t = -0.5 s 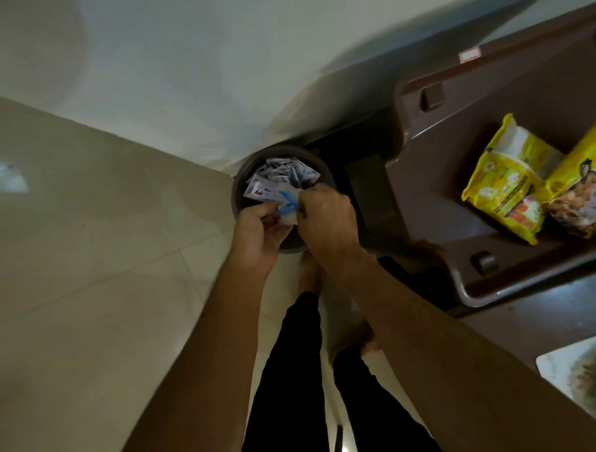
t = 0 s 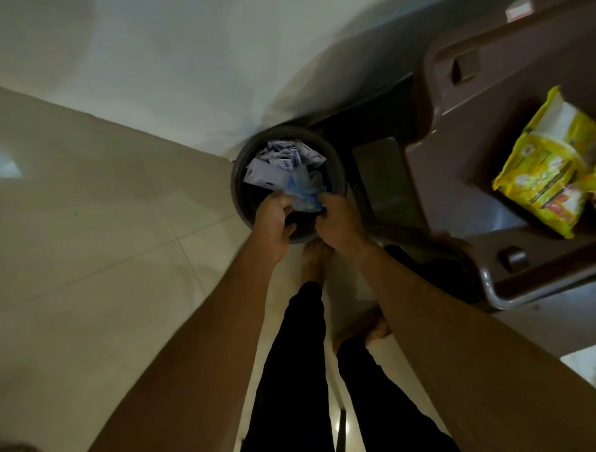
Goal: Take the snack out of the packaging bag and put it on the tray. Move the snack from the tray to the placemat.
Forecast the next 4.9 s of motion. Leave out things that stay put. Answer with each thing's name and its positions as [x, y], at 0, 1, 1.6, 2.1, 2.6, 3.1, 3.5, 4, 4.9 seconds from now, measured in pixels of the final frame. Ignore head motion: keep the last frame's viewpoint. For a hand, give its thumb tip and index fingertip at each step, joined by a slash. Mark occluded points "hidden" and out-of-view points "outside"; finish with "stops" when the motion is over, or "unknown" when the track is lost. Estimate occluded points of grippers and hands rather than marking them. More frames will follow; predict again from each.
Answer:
yellow Zoff soya chunks packet: [551, 163] [551, 163] [561, 159] outside [591, 142] [531, 122] stops
yellow Zoff soya chunks packet: [590, 185] [590, 185] [590, 185] [590, 185] [590, 185] outside outside [591, 182] [593, 189]
left hand: [295, 201]/[296, 191] [559, 162]/[557, 113] [536, 159]/[557, 128] outside outside/[584, 113] [547, 100]/[522, 63] outside outside [567, 123]/[532, 58]
right hand: [327, 222]/[320, 208] outside outside outside outside outside outside outside outside

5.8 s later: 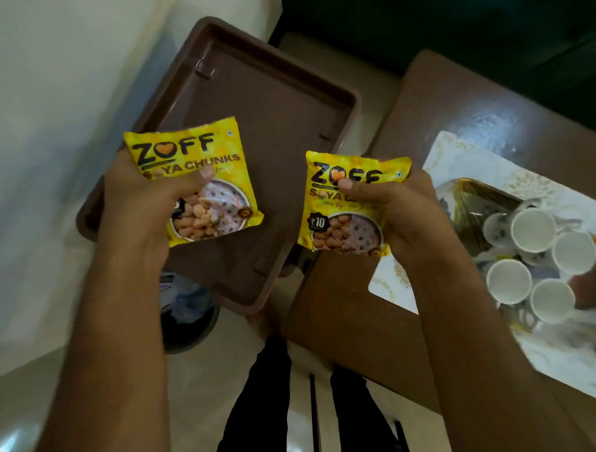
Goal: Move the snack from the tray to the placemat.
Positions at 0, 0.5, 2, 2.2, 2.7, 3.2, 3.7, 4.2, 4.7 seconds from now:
yellow Zoff soya chunks packet: [195, 183] [413, 208] [445, 227] [454, 230] [451, 226] [459, 229] stops
yellow Zoff soya chunks packet: [353, 205] [531, 245] outside outside outside outside stops
left hand: [213, 170]/[190, 149] [432, 194]/[422, 182] [465, 211]/[439, 166] [477, 229]/[469, 186] [479, 237]/[477, 193] [515, 300]/[504, 251] [512, 292]/[504, 248] [514, 291]/[509, 246] [527, 299]/[517, 243]
right hand: [339, 189]/[350, 178] [534, 222]/[526, 203] outside outside [584, 275]/outside [529, 308]/[571, 289] [532, 299]/[571, 285] [533, 298]/[573, 286] [539, 303]/[592, 286]

